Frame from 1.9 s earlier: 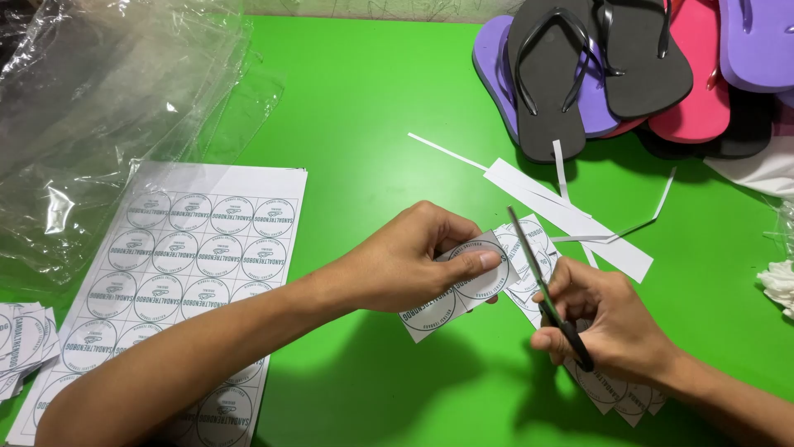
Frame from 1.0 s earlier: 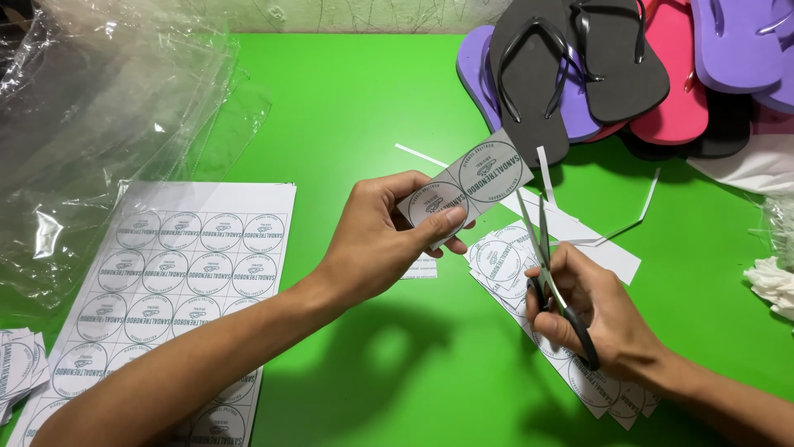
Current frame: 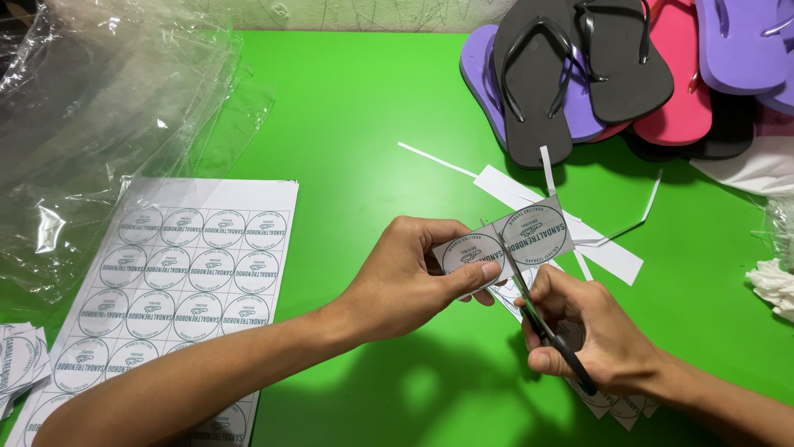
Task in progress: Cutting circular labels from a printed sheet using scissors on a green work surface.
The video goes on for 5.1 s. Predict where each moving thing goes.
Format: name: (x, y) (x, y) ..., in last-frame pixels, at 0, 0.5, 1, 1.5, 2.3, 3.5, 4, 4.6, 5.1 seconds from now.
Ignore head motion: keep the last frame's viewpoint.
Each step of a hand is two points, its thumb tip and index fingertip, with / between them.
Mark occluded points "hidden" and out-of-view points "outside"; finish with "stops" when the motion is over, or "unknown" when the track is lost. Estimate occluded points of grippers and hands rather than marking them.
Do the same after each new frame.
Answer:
black-handled scissors: (533, 310) (533, 308) (532, 308) (532, 307) (531, 305) (530, 305) (529, 305) (529, 303) (539, 293)
short printed label strip: (501, 246) (501, 245) (500, 245) (500, 244) (500, 248) (495, 247) (495, 247) (495, 246) (467, 257)
left hand: (500, 268)/(496, 273) (499, 268)/(496, 271) (496, 267)/(497, 268) (498, 268)/(497, 269) (494, 250)/(494, 271) (487, 234)/(490, 265) (483, 233)/(487, 263) (483, 233)/(487, 261) (482, 231)/(483, 256)
right hand: (524, 362)/(534, 318) (527, 362)/(544, 322) (524, 364)/(535, 321) (522, 362)/(540, 325) (521, 366)/(538, 326) (519, 359)/(544, 326) (515, 356)/(549, 325) (517, 354)/(549, 326) (522, 342)/(552, 314)

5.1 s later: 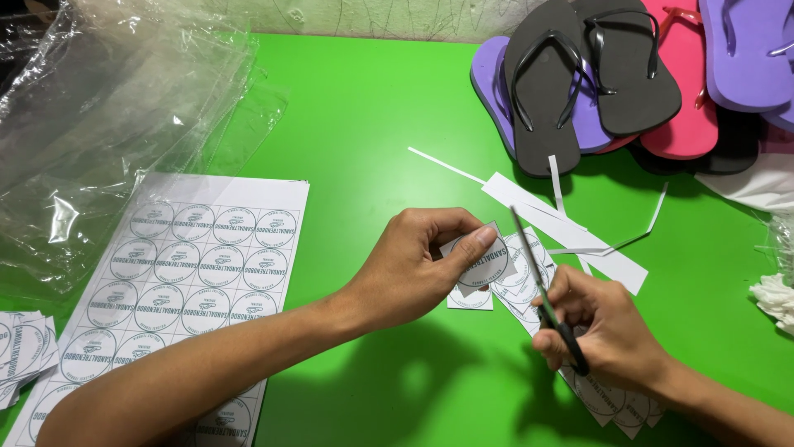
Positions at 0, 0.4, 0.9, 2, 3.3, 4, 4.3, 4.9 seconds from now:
black-handled scissors: (546, 298) (625, 220) (638, 209) (676, 185) (551, 307) (550, 316) stops
short printed label strip: (479, 258) (470, 285) (470, 285) hidden hidden hidden hidden hidden
long printed label strip: (553, 328) (553, 328) (564, 331) (590, 157) (484, 212) (501, 269) stops
left hand: (495, 234)/(494, 259) (484, 267)/(473, 236) (560, 362)/(580, 317) (554, 163)/(559, 154) (487, 210)/(481, 200) (509, 253)/(503, 258) (509, 253)/(501, 259) (513, 260)/(508, 270)
right hand: (528, 346)/(559, 319) (586, 260)/(625, 243) (590, 239)/(633, 229) (623, 212)/(655, 206) (535, 349)/(550, 306) (555, 367)/(547, 324) (555, 367)/(547, 322) (550, 369)/(540, 322)

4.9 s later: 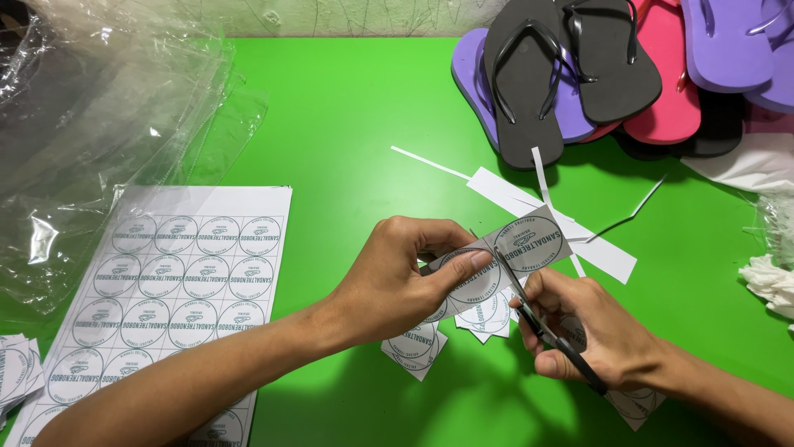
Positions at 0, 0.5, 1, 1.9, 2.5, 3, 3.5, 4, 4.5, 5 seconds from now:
left hand: (490, 258)/(487, 268) (488, 257)/(486, 271) (488, 259)/(485, 269) (482, 258)/(480, 270) (482, 254)/(471, 275) (481, 252)/(478, 270) stops
right hand: (535, 366)/(527, 318) (535, 366)/(526, 318) (536, 367)/(533, 320) (530, 374)/(536, 325) (523, 371)/(541, 327) (515, 366)/(539, 328) (516, 365)/(540, 328) stops

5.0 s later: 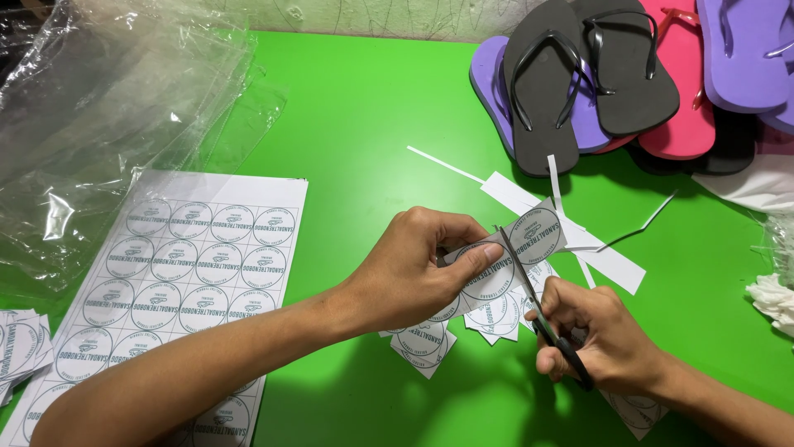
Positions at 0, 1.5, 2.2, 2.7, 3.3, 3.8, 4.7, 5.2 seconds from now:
black-handled scissors: (540, 310) (599, 254) (539, 312) stops
left hand: (499, 248)/(496, 270) (492, 282)/(480, 291) (499, 256)/(467, 278) (501, 261)/(472, 288) (501, 264)/(474, 289) (501, 265)/(481, 289) stops
right hand: (526, 361)/(557, 331) (550, 295)/(580, 269) (539, 365)/(540, 320) (550, 368)/(541, 323) (552, 368)/(540, 323) (542, 373)/(548, 330) (538, 382)/(549, 334) (527, 377)/(552, 335)

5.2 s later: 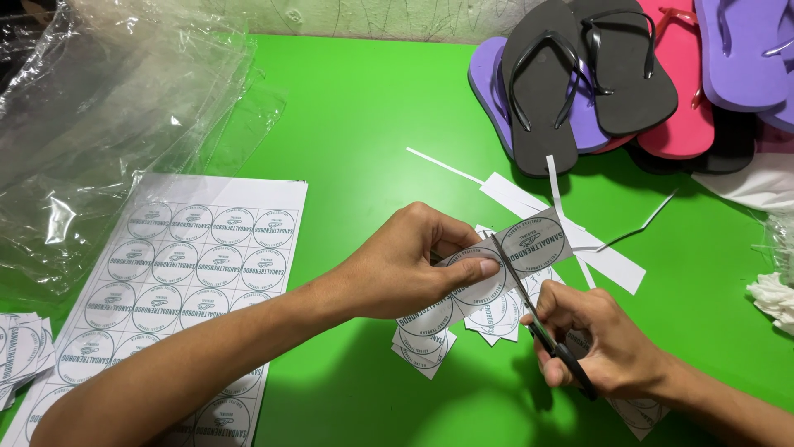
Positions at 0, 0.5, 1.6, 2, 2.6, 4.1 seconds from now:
black-handled scissors: (535, 315) (533, 316) (535, 312) (534, 311) (534, 311) (552, 297)
long printed label strip: (478, 274) (476, 275) (477, 270) (476, 270) (476, 269) (490, 196)
left hand: (496, 266)/(480, 291) (495, 267)/(480, 289) (491, 248)/(491, 270) (492, 249)/(491, 271) (492, 249)/(489, 271) (487, 213)/(483, 216)
right hand: (526, 377)/(551, 335) (528, 379)/(553, 336) (522, 368)/(555, 333) (522, 371)/(550, 335) (522, 368)/(552, 333) (558, 349)/(552, 304)

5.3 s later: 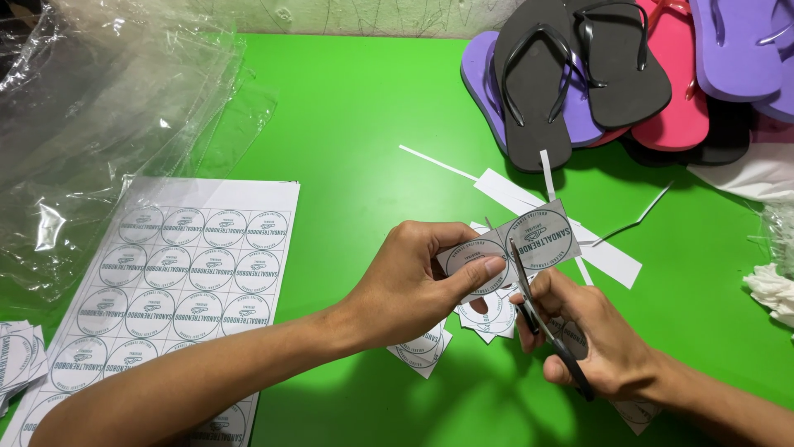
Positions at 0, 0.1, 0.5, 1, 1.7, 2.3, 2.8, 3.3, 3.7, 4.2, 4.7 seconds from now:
black-handled scissors: (535, 310) (534, 310) (532, 309) (532, 309) (531, 308) (530, 307) (530, 305) (530, 305) (529, 305) (528, 305) (561, 260)
long printed label strip: (506, 251) (505, 251) (505, 250) (503, 249) (502, 248) (500, 249) (499, 247) (497, 247) (496, 245) (492, 244) (464, 251)
left hand: (503, 263)/(498, 274) (503, 264)/(496, 276) (502, 263)/(496, 275) (498, 262)/(497, 272) (497, 263)/(495, 272) (495, 262)/(498, 268) (495, 261)/(495, 267) (498, 260)/(495, 263) (488, 241)/(489, 255) (487, 240)/(488, 257) (482, 234)/(483, 245)
right hand: (549, 372)/(528, 315) (547, 371)/(537, 318) (544, 372)/(545, 322) (537, 373)/(537, 323) (535, 373)/(546, 330) (527, 370)/(545, 332) (530, 366)/(544, 334) (524, 366)/(535, 329) (521, 366)/(536, 329) (522, 365)/(536, 328) (542, 314)/(555, 279)

